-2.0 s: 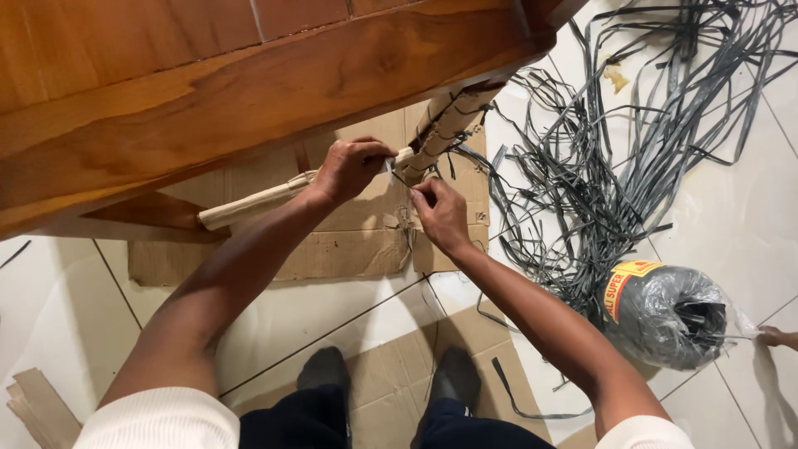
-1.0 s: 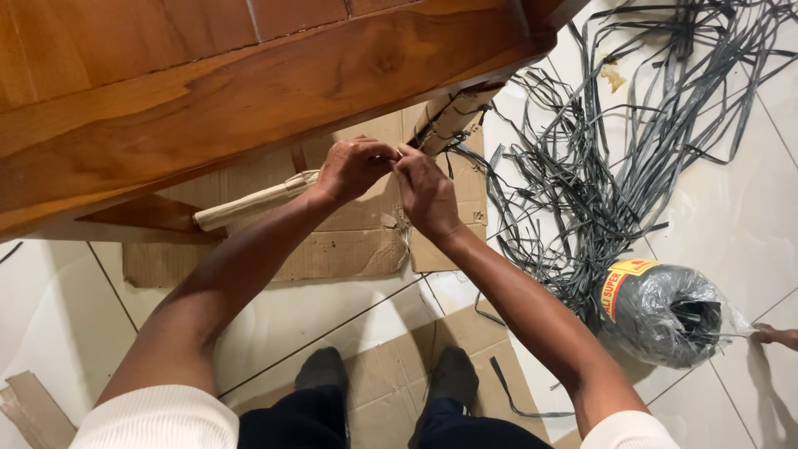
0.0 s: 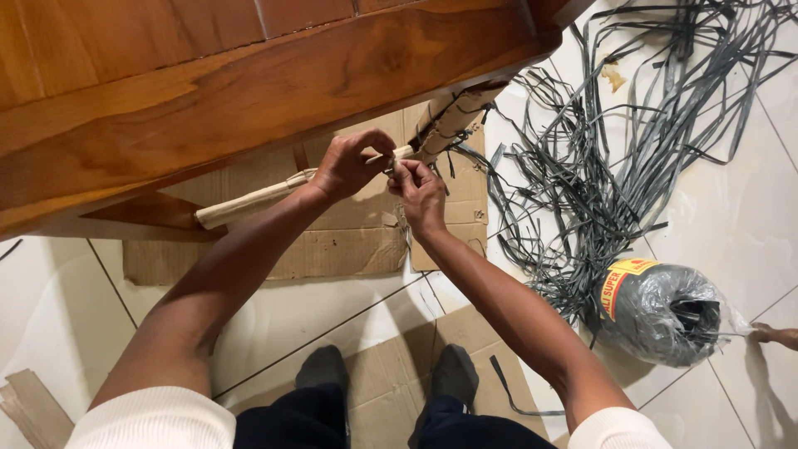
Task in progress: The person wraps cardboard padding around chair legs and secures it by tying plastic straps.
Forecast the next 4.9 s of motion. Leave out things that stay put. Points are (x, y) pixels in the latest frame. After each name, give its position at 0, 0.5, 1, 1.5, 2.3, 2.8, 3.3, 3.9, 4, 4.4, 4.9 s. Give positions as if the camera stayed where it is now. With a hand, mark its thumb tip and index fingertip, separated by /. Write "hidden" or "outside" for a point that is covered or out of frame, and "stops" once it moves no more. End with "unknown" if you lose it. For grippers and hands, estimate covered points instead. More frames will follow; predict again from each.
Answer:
left hand: (393, 158)/(391, 145) (391, 157)/(391, 143) (398, 162)/(397, 154) (391, 153)/(389, 151) (382, 137)/(381, 142) (384, 147)/(385, 148) (389, 153)/(390, 143) stops
right hand: (400, 164)/(394, 166) (396, 166)/(389, 167) (405, 162)/(398, 164) (403, 163)/(397, 166) (402, 178)/(402, 186) (400, 161)/(392, 158) (393, 160)/(389, 163) (395, 157)/(393, 161) (396, 156)/(396, 160) (397, 156)/(400, 156) (393, 159)/(394, 155)

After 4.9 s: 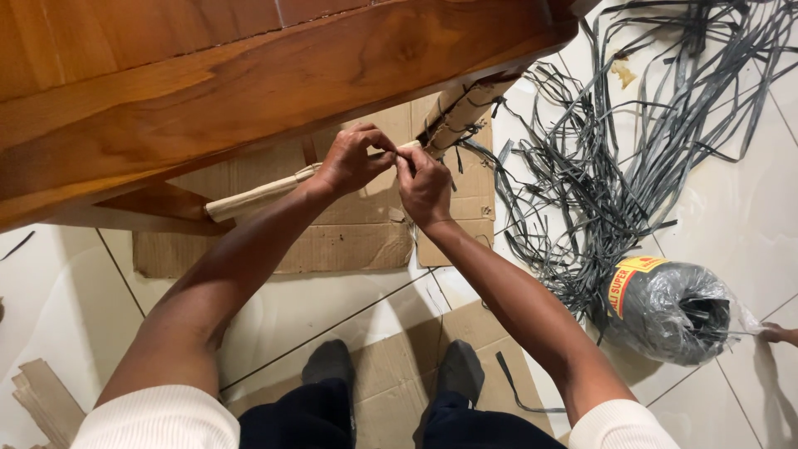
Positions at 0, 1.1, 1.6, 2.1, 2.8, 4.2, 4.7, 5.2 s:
short dark plastic strap: hidden hidden hidden hidden hidden hidden (516, 229) (469, 215)
left hand: (392, 155)/(390, 150) (392, 157)/(391, 151) (388, 155)/(385, 153) (386, 155)/(383, 151) (386, 154)/(385, 150) (429, 265)/(430, 261) (429, 264)/(430, 259) (440, 232)/(437, 219)
right hand: (398, 156)/(399, 151) (399, 159)/(396, 155) (397, 159)/(392, 155) (396, 166)/(393, 166) (401, 186)/(398, 186) (539, 219)/(539, 215) (516, 232)/(520, 218) (483, 249)/(475, 227)

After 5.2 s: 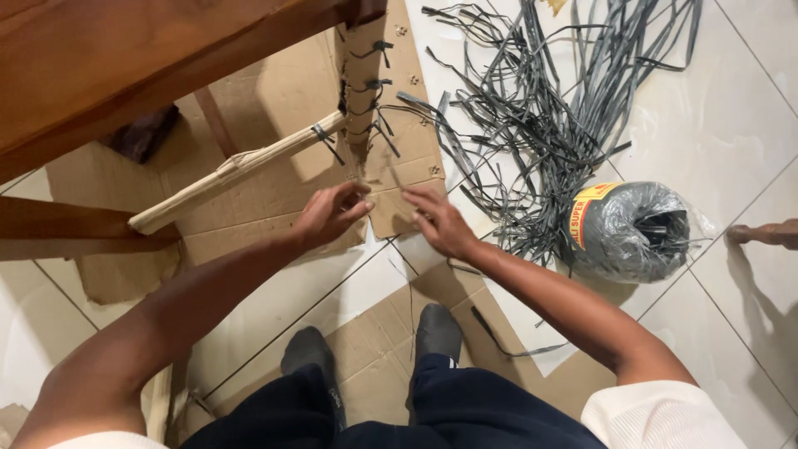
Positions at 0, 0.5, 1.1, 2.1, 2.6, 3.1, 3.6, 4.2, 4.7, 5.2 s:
short dark plastic strap: (398, 182) (363, 217) (346, 208) (313, 200) (299, 179) (296, 173) (277, 174) (263, 143) (266, 150) (267, 158)
left hand: (369, 205)/(366, 193) (349, 190)/(353, 190) (334, 198)/(335, 197) (257, 142)/(256, 152) (271, 145)/(271, 146) (279, 150)/(274, 149) (262, 148)/(257, 148) (261, 158)/(257, 148) (261, 145)/(256, 143) (258, 145)/(253, 143)
right hand: (418, 213)/(407, 193) (381, 236)/(380, 233) (354, 219)/(355, 219) (290, 177)/(290, 177) (291, 175)/(291, 174) (293, 175)/(293, 173) (287, 189)/(288, 196) (266, 121)/(265, 136) (297, 126)/(290, 141) (277, 181)/(274, 179)

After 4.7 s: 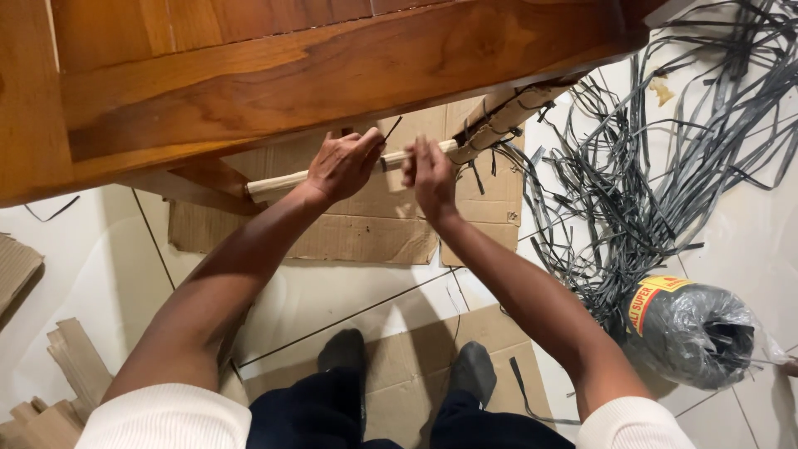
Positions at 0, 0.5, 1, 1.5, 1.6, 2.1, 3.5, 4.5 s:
short dark plastic strap: (384, 152) (384, 161) (384, 168) (387, 178) (384, 175) (382, 173) (388, 158) (380, 160)
left hand: (382, 147)/(377, 144) (382, 147)/(376, 143) (384, 147)/(379, 145) (384, 159)/(386, 155) (385, 160)/(386, 156) (385, 163)/(384, 158) (387, 165)/(379, 158) (363, 129)/(356, 131)
right hand: (423, 140)/(405, 150) (373, 181)/(370, 178) (391, 187)/(387, 196) (396, 196)/(394, 187) (395, 192)/(393, 184) (386, 173)/(386, 166) (396, 160)/(388, 161) (395, 173)/(389, 173)

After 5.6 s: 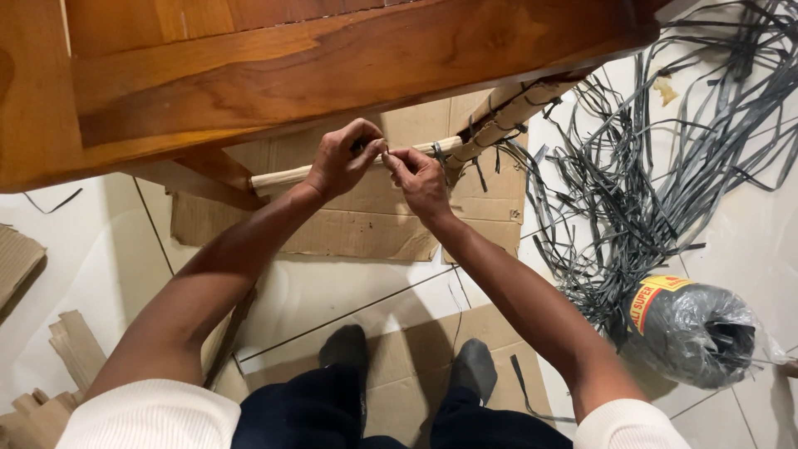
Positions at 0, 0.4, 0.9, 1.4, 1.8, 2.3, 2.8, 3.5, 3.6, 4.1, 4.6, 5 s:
short dark plastic strap: (385, 151) (386, 149) (388, 150) (385, 152) (388, 156) (387, 156) (386, 158) (386, 160) (387, 160) (403, 159) stops
left hand: (383, 142)/(376, 138) (384, 156)/(380, 149) (383, 161)/(375, 154) (383, 159)/(378, 149) (385, 155)/(382, 148) (381, 160)/(386, 153) (382, 153)/(380, 150) (376, 146)/(374, 143) (376, 147)/(375, 144) (383, 156)/(383, 148) outside outside
right hand: (387, 157)/(383, 157) (391, 154)/(392, 156) (394, 152)/(404, 154) (391, 162)/(390, 152) (395, 161)/(390, 157) (392, 159)/(387, 160) (392, 165)/(389, 168) (394, 186)/(397, 190) (394, 190)/(397, 194) (408, 247)/(405, 242) (476, 294)/(471, 288) (501, 272)/(496, 268)

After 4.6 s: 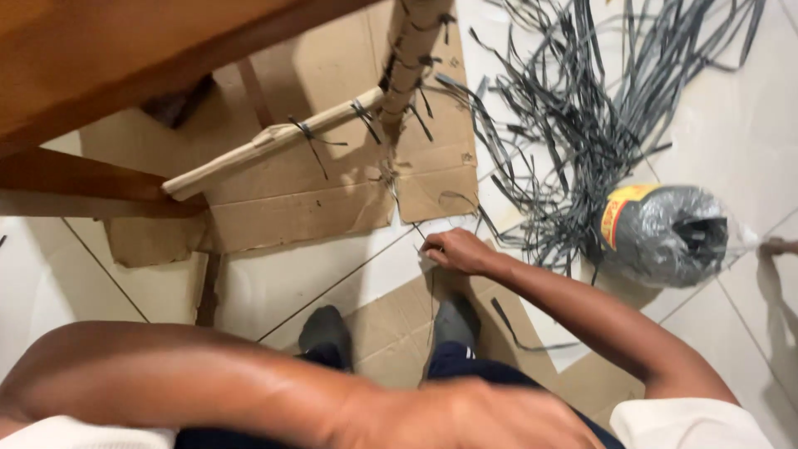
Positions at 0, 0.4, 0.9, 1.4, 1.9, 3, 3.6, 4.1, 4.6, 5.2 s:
short dark plastic strap: hidden hidden hidden (524, 149) (411, 202) (284, 232) (314, 196) (293, 189) (297, 187) (276, 156)
left hand: (507, 428)/(548, 444) (584, 441)/outside (519, 361)/(503, 357) (445, 280)/(432, 280) (405, 209)/(408, 190) (267, 229)/(263, 229) (249, 161)/(246, 142) (263, 122)/(256, 134) (267, 123)/(268, 122) (258, 127)/(258, 121)
right hand: (427, 255)/(423, 250) (446, 227)/(443, 224) (526, 160)/(525, 153) (536, 165)/(526, 156) (426, 212)/(420, 202) (297, 234)/(299, 239) (305, 178)/(305, 184) (288, 156)/(285, 156) (281, 157)/(283, 161) (291, 172)/(295, 171)

